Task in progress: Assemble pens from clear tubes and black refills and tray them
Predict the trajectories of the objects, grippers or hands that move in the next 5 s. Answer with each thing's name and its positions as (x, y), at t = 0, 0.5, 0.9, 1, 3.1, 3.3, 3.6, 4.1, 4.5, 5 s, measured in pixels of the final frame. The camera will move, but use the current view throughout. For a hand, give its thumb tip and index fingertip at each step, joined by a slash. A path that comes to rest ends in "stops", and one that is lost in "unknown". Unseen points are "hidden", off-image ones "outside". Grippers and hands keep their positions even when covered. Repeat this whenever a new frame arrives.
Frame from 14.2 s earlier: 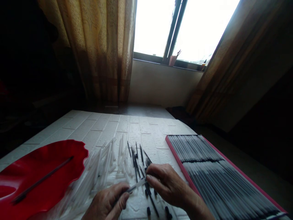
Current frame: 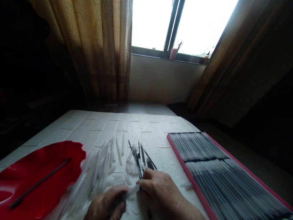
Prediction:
clear pen with black end cap: (130, 193) (133, 190) (132, 191) (133, 192) (135, 197) (135, 198) (135, 195) stops
right hand: (143, 191)/(140, 194) (144, 184)/(143, 183) (146, 185)/(142, 186) (146, 185)/(141, 187) (141, 186)/(148, 197) (139, 186)/(150, 197) (145, 183)/(144, 192) (148, 191)/(145, 193) (145, 190)/(149, 197) (147, 190)/(143, 194)

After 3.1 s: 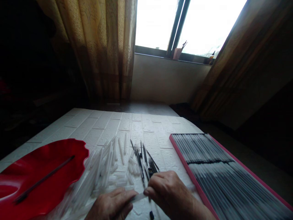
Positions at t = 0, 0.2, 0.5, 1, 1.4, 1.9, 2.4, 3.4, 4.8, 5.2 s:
right hand: (143, 187)/(151, 198) (142, 186)/(152, 198) (147, 184)/(147, 193) (150, 192)/(147, 193) (147, 191)/(151, 198) (150, 191)/(146, 195) (149, 191)/(151, 198) (150, 192)/(149, 196) (148, 192)/(151, 199) (154, 194)/(147, 195)

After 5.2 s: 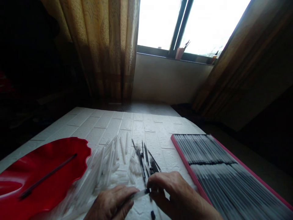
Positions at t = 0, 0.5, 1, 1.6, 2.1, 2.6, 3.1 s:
right hand: (156, 193)/(149, 194) (152, 194)/(151, 195) (153, 192)/(150, 195) (154, 193)/(149, 197) (153, 197)/(146, 190) (150, 194)/(154, 202) (153, 194)/(150, 197)

